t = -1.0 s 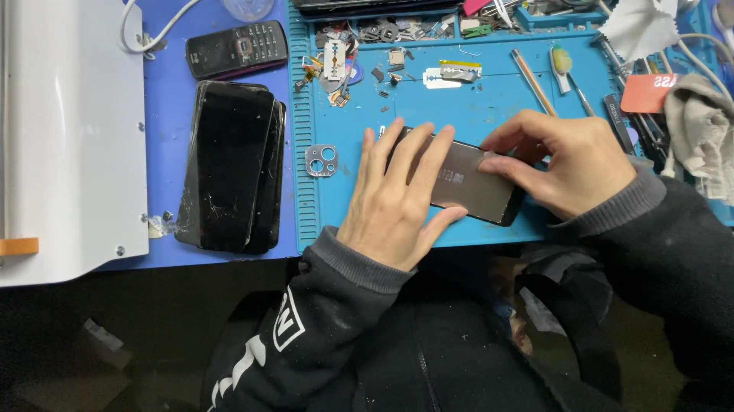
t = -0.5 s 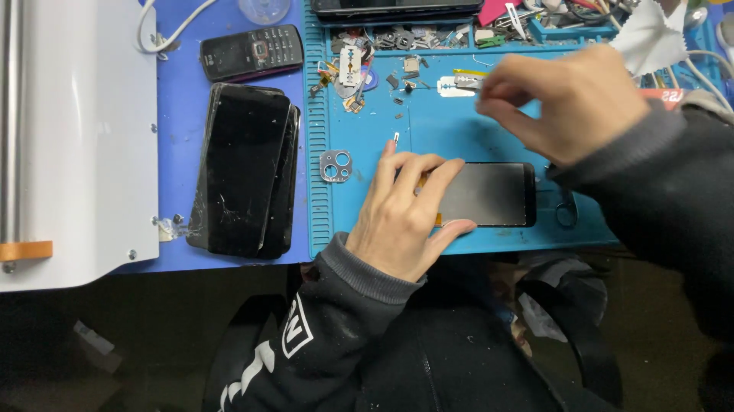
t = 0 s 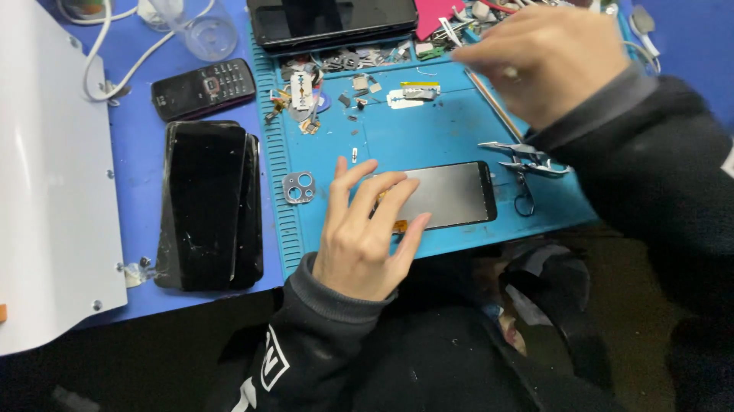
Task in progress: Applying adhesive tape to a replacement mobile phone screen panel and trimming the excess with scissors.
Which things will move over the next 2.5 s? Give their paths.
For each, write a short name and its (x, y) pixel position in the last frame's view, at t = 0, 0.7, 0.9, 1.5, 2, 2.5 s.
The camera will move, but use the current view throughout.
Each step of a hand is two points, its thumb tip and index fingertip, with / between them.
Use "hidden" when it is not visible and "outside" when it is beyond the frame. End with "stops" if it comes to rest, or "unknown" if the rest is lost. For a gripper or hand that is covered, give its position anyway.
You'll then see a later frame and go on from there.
phone screen panel: (438, 197) (458, 195) (448, 201) (434, 190) (479, 211) (443, 342)
crumpled grey cloth: (651, 127) (667, 115) outside (706, 80) stops
left hand: (420, 222)/(412, 183) (433, 219)/(435, 184) (425, 224)/(429, 191) (402, 208)/(397, 181) (438, 229)/(450, 213) outside/(517, 390)
right hand: (488, 65)/(465, 49) (675, 123)/(719, 67) outside outside outside (490, 375)/(512, 366)

